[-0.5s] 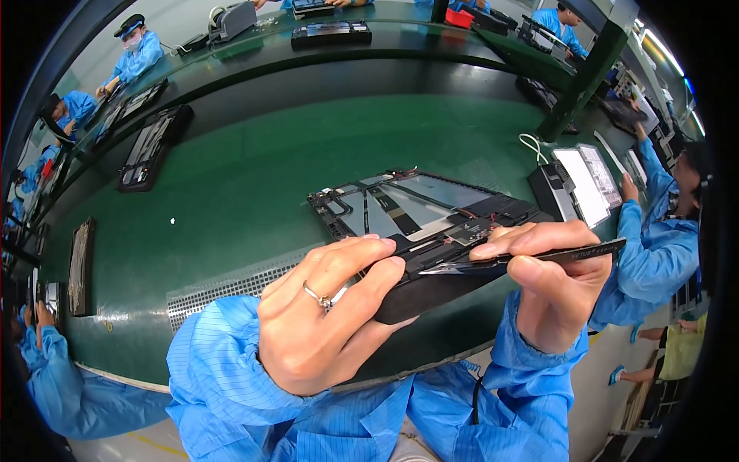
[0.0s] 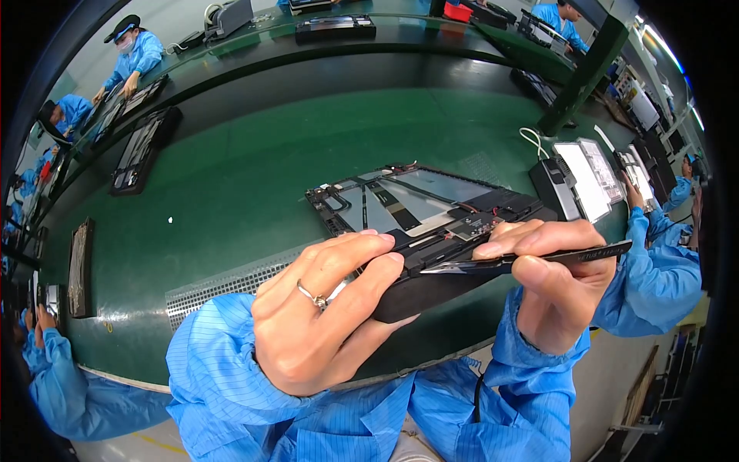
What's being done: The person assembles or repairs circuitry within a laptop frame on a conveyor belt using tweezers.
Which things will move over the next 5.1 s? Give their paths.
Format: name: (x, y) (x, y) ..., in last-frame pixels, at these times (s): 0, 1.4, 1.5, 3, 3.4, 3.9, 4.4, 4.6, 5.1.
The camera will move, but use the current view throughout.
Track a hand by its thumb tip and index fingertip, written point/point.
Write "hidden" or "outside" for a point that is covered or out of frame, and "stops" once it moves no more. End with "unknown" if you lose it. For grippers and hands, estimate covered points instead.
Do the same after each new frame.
black laptop frame with circuitry: (423, 223) (395, 236) (394, 237) (445, 162) (427, 147) (397, 231) stops
black tweezers: (528, 260) (502, 283) (501, 283) hidden hidden (479, 248) (454, 277) (452, 275) (448, 273)
left hand: (394, 306)/(391, 257) (363, 319)/(356, 275) (362, 319)/(355, 275) (336, 191)/(333, 154) (338, 163)/(348, 116) (356, 291)/(381, 254) stops
right hand: (526, 269)/(529, 246) (496, 290)/(499, 270) (495, 290)/(498, 269) (555, 122)/(557, 75) (531, 127)/(528, 114) (518, 236)/(501, 223) (440, 285)/(436, 282) (439, 282)/(435, 279) (443, 278)/(438, 277)

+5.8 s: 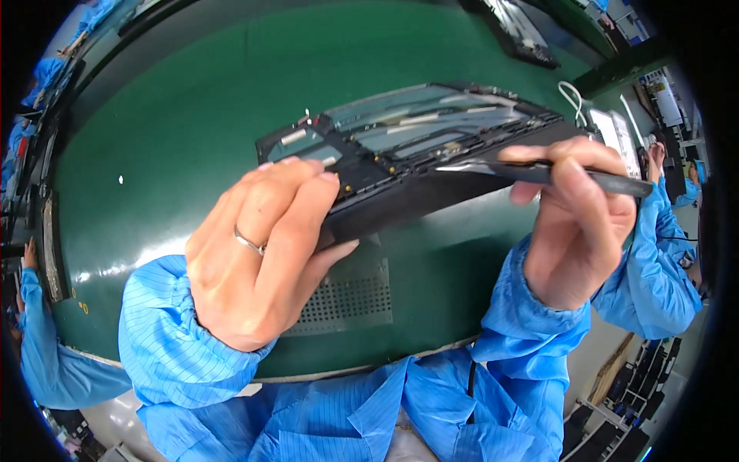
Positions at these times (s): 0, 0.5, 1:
black laptop frame with circuitry: (398, 148) (388, 134) (386, 132)
black tweezers: (543, 174) (518, 159) (517, 156)
left hand: (314, 237)/(327, 178) (299, 240)/(294, 166) (299, 241)/(294, 164)
right hand: (576, 181)/(555, 152) (537, 158)/(518, 136) (533, 154)/(515, 129)

